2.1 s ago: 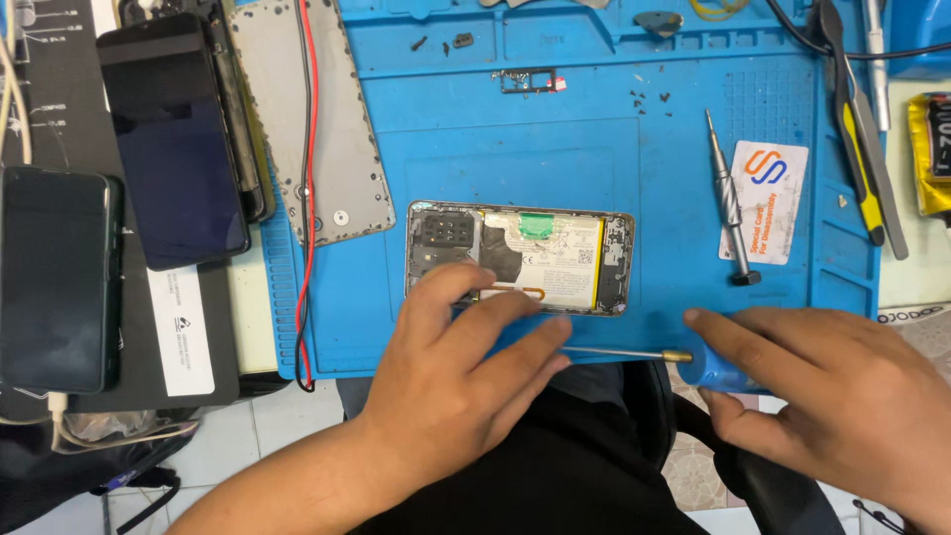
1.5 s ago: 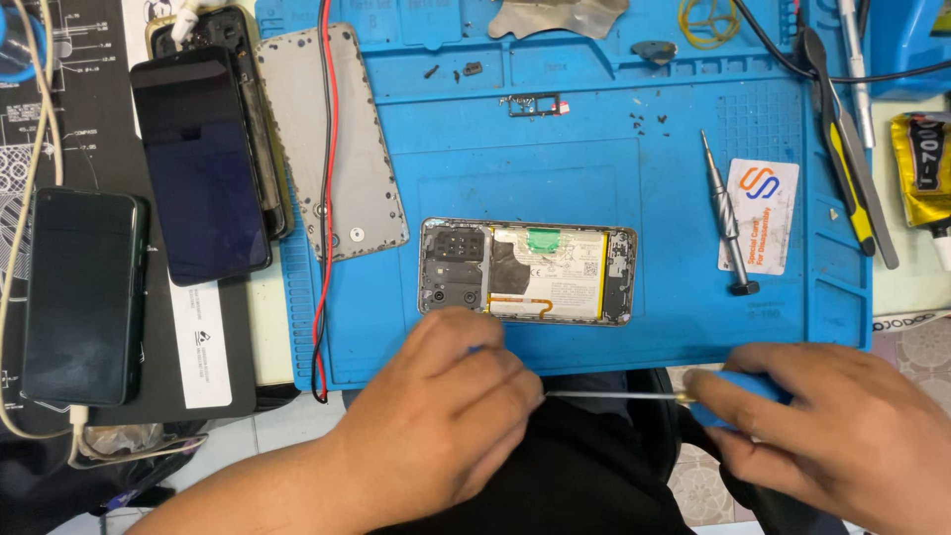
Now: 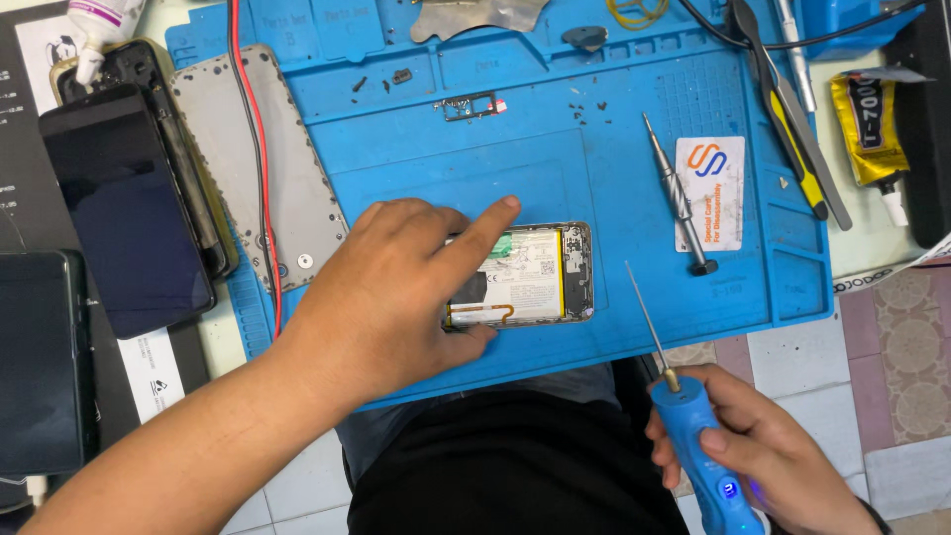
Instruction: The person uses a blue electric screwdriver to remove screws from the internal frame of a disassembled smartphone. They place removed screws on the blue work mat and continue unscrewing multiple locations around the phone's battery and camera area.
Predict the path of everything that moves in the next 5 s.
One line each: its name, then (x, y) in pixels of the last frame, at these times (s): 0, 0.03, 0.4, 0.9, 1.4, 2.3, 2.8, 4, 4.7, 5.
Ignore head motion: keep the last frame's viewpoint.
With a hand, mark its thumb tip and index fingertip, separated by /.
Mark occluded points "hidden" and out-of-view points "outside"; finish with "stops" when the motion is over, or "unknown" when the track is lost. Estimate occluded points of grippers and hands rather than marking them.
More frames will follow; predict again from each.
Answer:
blue electric screwdriver tool: (692, 428) (688, 426) (666, 426) (656, 403) (651, 399) (675, 390) (656, 373) (648, 380) (652, 389) (655, 394)
opened smartphone with exposed battery: (484, 279) (485, 279) (490, 292) (483, 296) (477, 293) stops
left hand: (482, 330)/(517, 202) (484, 333)/(516, 209) (506, 342)/(488, 251) (564, 438)/(605, 328) (561, 431)/(602, 317) (557, 431)/(613, 312) (554, 419)/(602, 296) (559, 417)/(591, 295) (564, 418)/(591, 296) (565, 422)/(595, 301)
right hand: (701, 436)/(664, 390) (699, 435)/(662, 392) (668, 431)/(642, 393) (644, 415)/(626, 362) (639, 415)/(635, 361) (658, 406)/(686, 350) (633, 389)/(657, 339) (636, 403)/(641, 342) (638, 414)/(656, 351) (639, 417)/(654, 349)

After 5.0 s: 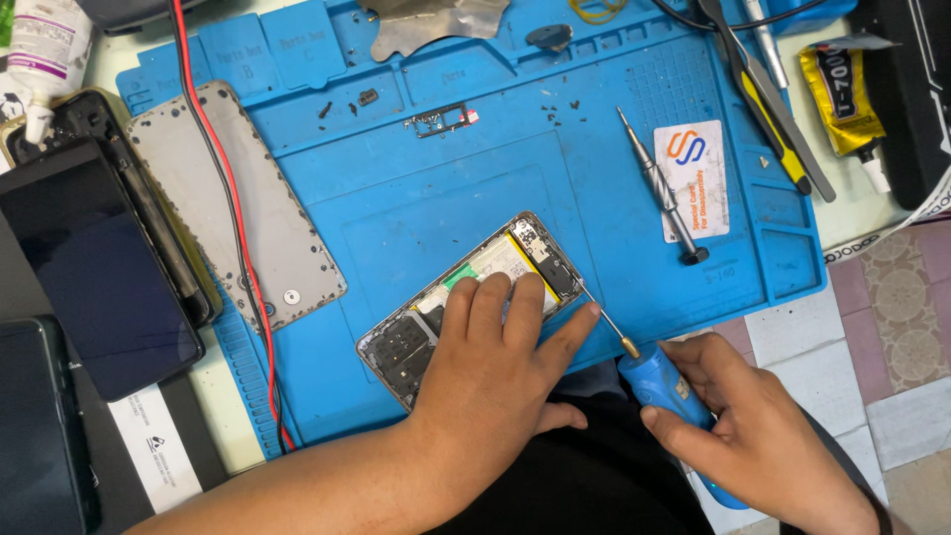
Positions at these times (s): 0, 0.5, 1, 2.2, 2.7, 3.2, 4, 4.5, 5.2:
blue electric screwdriver tool: (661, 386) (660, 385) (652, 366) (652, 344) (650, 357) (660, 362) (647, 343) (692, 328) (671, 296)
opened smartphone with exposed battery: (471, 311) (471, 311) (474, 313) (472, 313) (472, 313) (474, 312) (470, 312) (471, 310) (390, 361)
left hand: (577, 427)/(594, 305) (580, 427)/(594, 303) (584, 427)/(586, 299) (584, 423)/(590, 291) (587, 424)/(587, 291) (589, 424)/(599, 298) (587, 423)/(586, 291) (536, 366)/(517, 244) (426, 417)/(432, 320)
right hand: (648, 412)/(655, 341) (649, 412)/(657, 340) (638, 397)/(653, 331) (637, 376)/(653, 312) (635, 385)/(653, 324) (649, 395)/(663, 330) (636, 378)/(647, 317) (685, 367)/(679, 286) (672, 343)/(640, 265)

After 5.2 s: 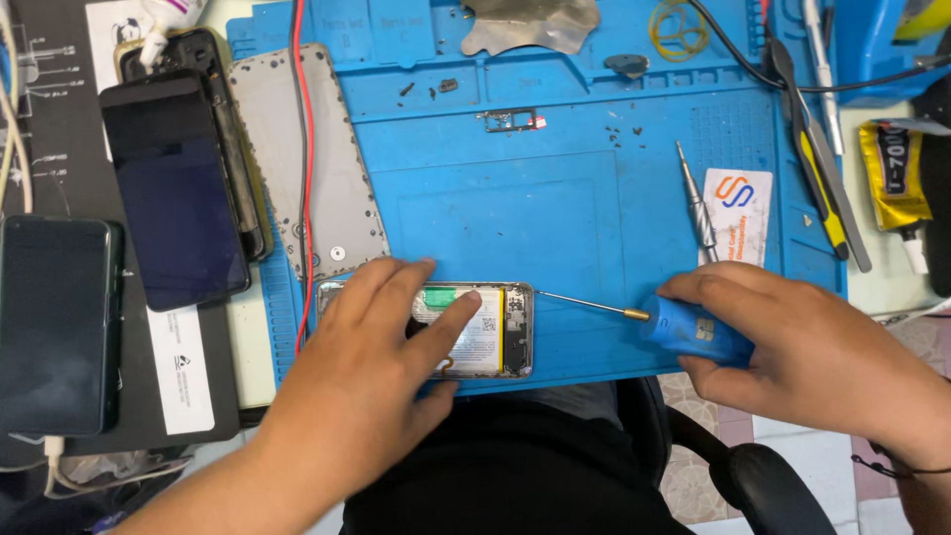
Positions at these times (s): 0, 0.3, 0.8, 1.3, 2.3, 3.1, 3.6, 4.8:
blue electric screwdriver tool: (691, 328) (659, 310) (657, 307) (659, 309) (651, 315) (640, 314) (624, 311) (669, 410)
left hand: (445, 388)/(472, 298) (559, 441)/(543, 331) (590, 404)/(555, 288) (591, 397)/(558, 288) (600, 406)/(556, 290) (594, 407)/(546, 294) (590, 407)/(533, 294) (513, 437)/(528, 410)
right hand: (684, 372)/(667, 294) (669, 356)/(648, 285) (665, 350)/(649, 282) (664, 354)/(654, 285) (652, 357)/(643, 287) (645, 358)/(637, 289) (628, 353)/(621, 281) (646, 454)/(643, 411)

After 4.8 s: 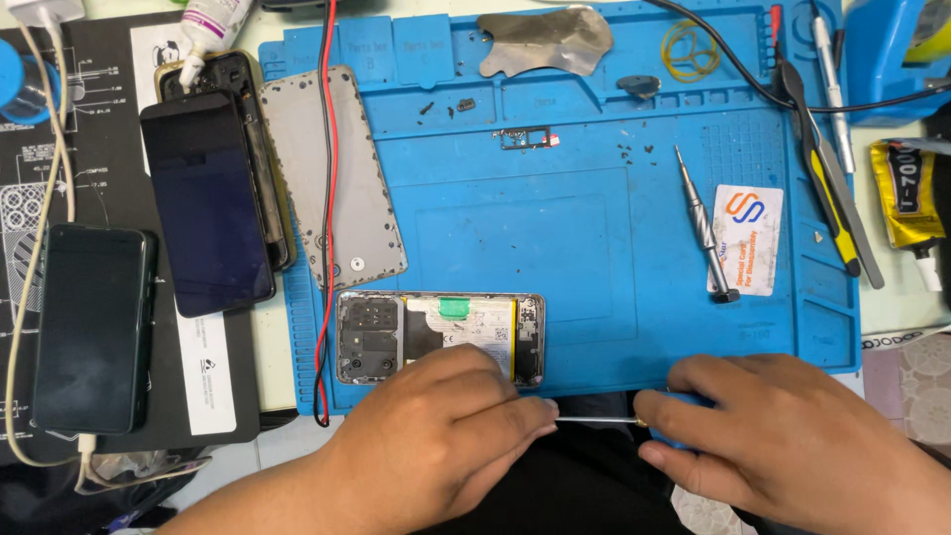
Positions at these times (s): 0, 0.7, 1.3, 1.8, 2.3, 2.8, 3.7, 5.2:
blue electric screwdriver tool: (681, 421) (676, 427) (679, 405) (680, 431) (808, 378) (792, 367) (645, 333) (618, 332)
left hand: (531, 442)/(546, 417) (521, 470)/(533, 445) (531, 458)/(537, 404) (511, 477)/(517, 454) (333, 305)/(322, 297) (404, 101)/(419, 80) (525, 440)/(502, 339) (549, 400)/(508, 300)
right hand: (658, 463)/(655, 421) (659, 463)/(657, 425) (661, 443)/(667, 417) (666, 480)/(663, 440) (757, 367)/(763, 344) (753, 358)/(772, 330) (638, 375)/(625, 292) (612, 372)/(609, 303)

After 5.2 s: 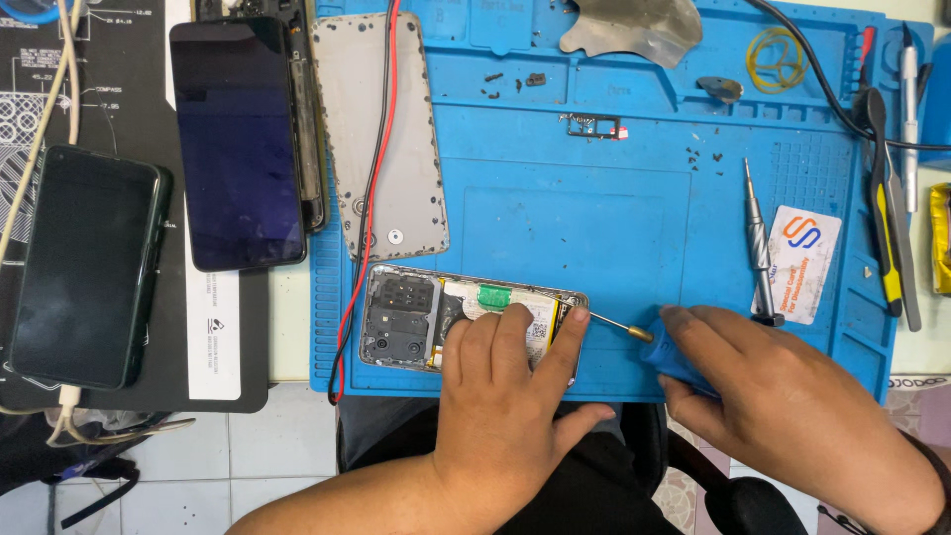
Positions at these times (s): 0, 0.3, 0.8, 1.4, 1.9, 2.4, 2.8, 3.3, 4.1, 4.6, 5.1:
blue electric screwdriver tool: (678, 355) (683, 354) (687, 344) (688, 354) (662, 354) (668, 355) (659, 342) (625, 331) (614, 331) (607, 319) (615, 300)
left hand: (604, 418)/(581, 311) (606, 420)/(582, 311) (599, 419)/(572, 312) (600, 421)/(580, 314) (602, 429)/(566, 316) (597, 434)/(567, 315) (604, 426)/(570, 313) (603, 423)/(558, 316) (590, 426)/(539, 316) (587, 430)/(533, 315) (607, 424)/(535, 296)
right hand: (666, 395)/(670, 323) (672, 394)/(674, 319) (674, 380)/(679, 312) (699, 403)/(683, 320) (663, 402)/(653, 319) (674, 401)/(656, 314) (663, 394)/(642, 296) (637, 391)/(609, 284) (625, 391)/(599, 285) (634, 382)/(596, 278) (644, 358)/(603, 263)

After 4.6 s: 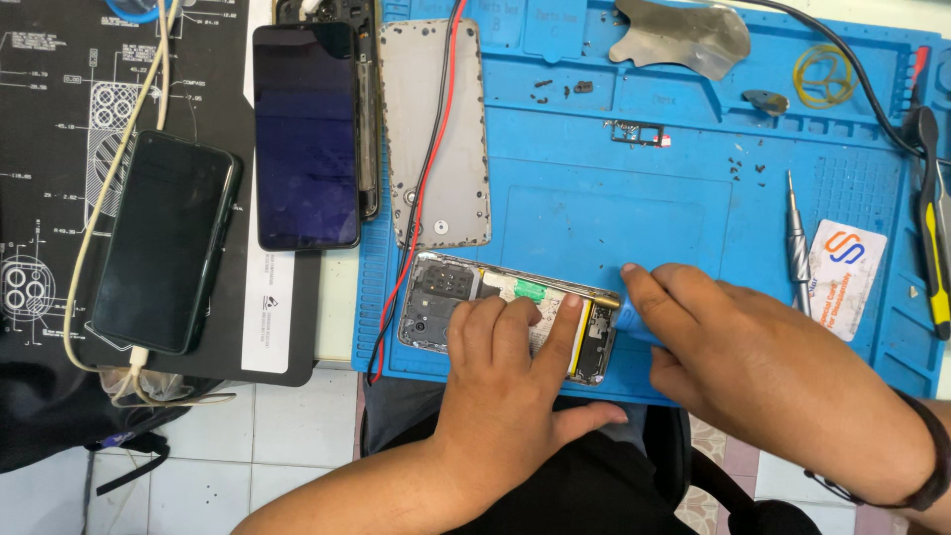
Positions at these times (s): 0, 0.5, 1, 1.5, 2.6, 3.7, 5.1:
blue electric screwdriver tool: (642, 317) (651, 298) (642, 278) (619, 269) (709, 350) (908, 416) (669, 502)
left hand: (617, 420)/(572, 305) (638, 416)/(574, 287) (636, 402)/(572, 272) (634, 395)/(565, 268) (513, 347)/(498, 288) (552, 121)/(543, 118) (564, 387)/(581, 314)
right hand: (666, 379)/(633, 276) (677, 356)/(641, 261) (666, 324)/(628, 239) (647, 311)/(603, 231) (686, 397)/(655, 298) (852, 412)/(871, 380) (663, 508)/(649, 437)

